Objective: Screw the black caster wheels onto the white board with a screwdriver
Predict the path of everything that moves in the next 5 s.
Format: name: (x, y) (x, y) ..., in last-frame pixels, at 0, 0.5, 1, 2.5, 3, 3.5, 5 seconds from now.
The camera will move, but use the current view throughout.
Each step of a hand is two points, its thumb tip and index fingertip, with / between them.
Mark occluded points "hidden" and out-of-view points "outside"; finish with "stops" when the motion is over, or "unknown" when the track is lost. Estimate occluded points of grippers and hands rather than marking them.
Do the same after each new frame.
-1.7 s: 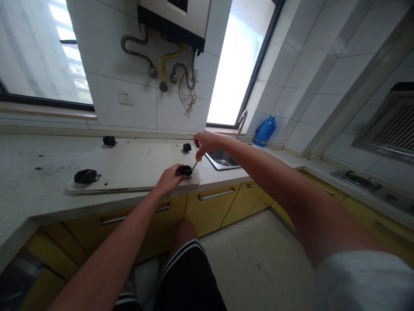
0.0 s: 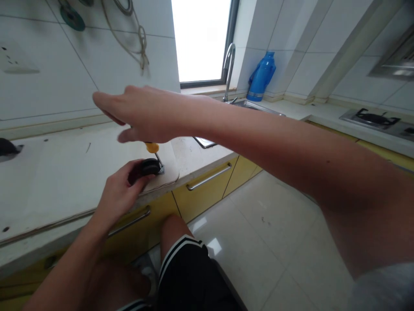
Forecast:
yellow and black screwdriver: (151, 143) (158, 133) (167, 122) hidden hidden (198, 239) (197, 257)
left hand: (153, 174)/(149, 163) (153, 175)/(145, 164) (155, 175)/(148, 163) outside outside outside (20, 295)/(61, 267)

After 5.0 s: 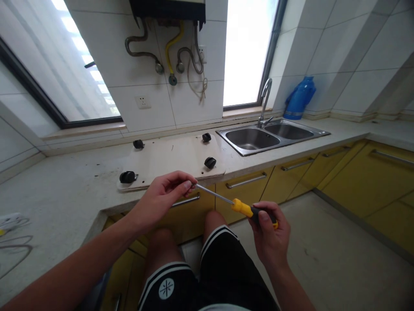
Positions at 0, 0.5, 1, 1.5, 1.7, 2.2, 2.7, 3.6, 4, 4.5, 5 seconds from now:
yellow and black screwdriver: (246, 210) (250, 212) (244, 216) (244, 212) (249, 206) (263, 179) (250, 168) (245, 165) (241, 159) (219, 140) (220, 146)
small screw: (195, 184) (197, 186) (195, 184) (198, 180) (204, 171) (226, 164) (222, 160) (219, 160) (218, 158) hidden hidden
left hand: (195, 182)/(196, 184) (202, 182)/(202, 184) (196, 181)/(198, 184) (200, 178)/(203, 175) (205, 165)/(207, 160) (211, 169)/(213, 157) stops
right hand: (259, 210)/(256, 207) (265, 212)/(261, 209) (253, 221)/(259, 217) (254, 215)/(254, 212) (261, 207)/(259, 207) (268, 181)/(280, 179) (251, 171)/(266, 162) (245, 169)/(258, 157) (241, 161)/(252, 146) (214, 146)/(214, 136) (212, 140)/(219, 133)

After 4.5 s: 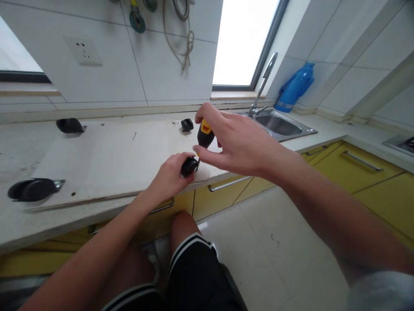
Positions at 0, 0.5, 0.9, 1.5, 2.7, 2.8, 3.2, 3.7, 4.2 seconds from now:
yellow and black screwdriver: (205, 136) (205, 146) (202, 148) (205, 150) (200, 147) (198, 147) (199, 150) (203, 149) (202, 151)
right hand: (195, 147)/(197, 129) (193, 136)/(206, 123) (197, 151)/(198, 131) (204, 157)/(194, 132) (195, 154)/(197, 134) (195, 154)/(194, 135) (189, 142)/(201, 129) (204, 158)/(198, 135) (190, 140)/(203, 129)

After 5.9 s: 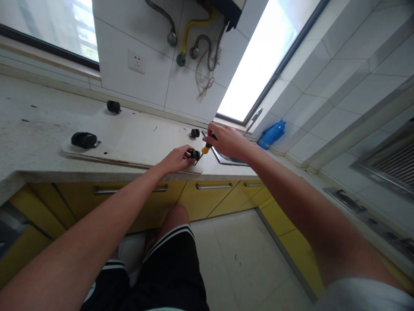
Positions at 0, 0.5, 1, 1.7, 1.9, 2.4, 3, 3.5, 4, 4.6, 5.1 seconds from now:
yellow and black screwdriver: (206, 149) (210, 149) (210, 150) (210, 146) (212, 145) (212, 143) (212, 142) (213, 142) (220, 139) (184, 225) (174, 236)
right hand: (204, 137)/(208, 136) (209, 144)/(213, 140) (206, 149)/(214, 144) (207, 147)/(212, 137) (211, 147)/(211, 132) (203, 140)/(208, 135) (207, 142)/(202, 126) (205, 134)/(207, 129) (207, 126)/(218, 137) (200, 209)/(194, 221) (189, 216)/(184, 229)

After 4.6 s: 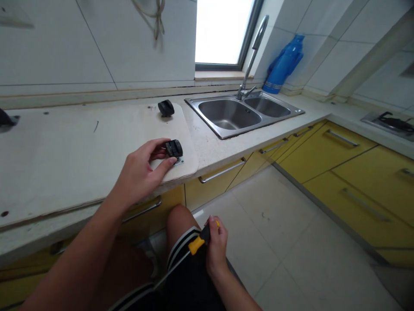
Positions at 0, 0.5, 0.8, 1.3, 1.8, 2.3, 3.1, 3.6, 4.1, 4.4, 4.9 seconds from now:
yellow and black screwdriver: (197, 244) (190, 252) (203, 250) (199, 237) (203, 236) (200, 235) outside (210, 290) (212, 273) (211, 245) (264, 173)
black caster wheel: (173, 149) (176, 151) (177, 159) stops
small screw: hidden hidden hidden hidden hidden hidden hidden hidden outside (165, 201) (225, 136)
left hand: (176, 159)/(171, 142) (172, 157)/(173, 142) (123, 146)/(132, 133) outside outside outside unknown
right hand: (212, 215)/(209, 230) (201, 223)/(201, 236) (213, 227)/(212, 236) (203, 218)/(205, 223) (206, 219)/(212, 219) (211, 234)/(207, 227) outside/(217, 295) outside/(222, 267) (233, 306)/(223, 254) (227, 263)/(218, 233) (278, 180)/(269, 174)

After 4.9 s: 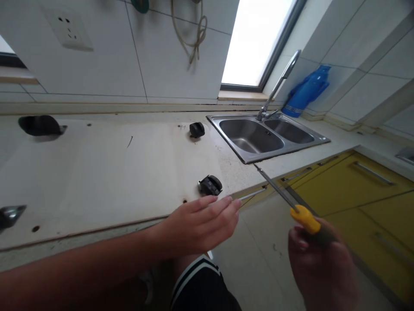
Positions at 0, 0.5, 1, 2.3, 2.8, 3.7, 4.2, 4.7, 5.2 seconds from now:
yellow and black screwdriver: (307, 221) (246, 143) (211, 135) (203, 141) (200, 145) (195, 154) (206, 150) (209, 155) (199, 153)
small screw: (256, 166) (192, 168) (183, 175) (179, 178) (176, 181) (170, 187) (179, 186) (180, 187) (174, 188)
left hand: (226, 226)/(236, 217) (223, 226)/(230, 214) (223, 221)/(231, 210) (224, 222)/(230, 213) (225, 223)/(230, 213) (225, 221)/(228, 212) stops
right hand: (333, 239)/(312, 222) (265, 125)/(264, 125) (202, 107)/(221, 117) (190, 115)/(212, 120) unknown

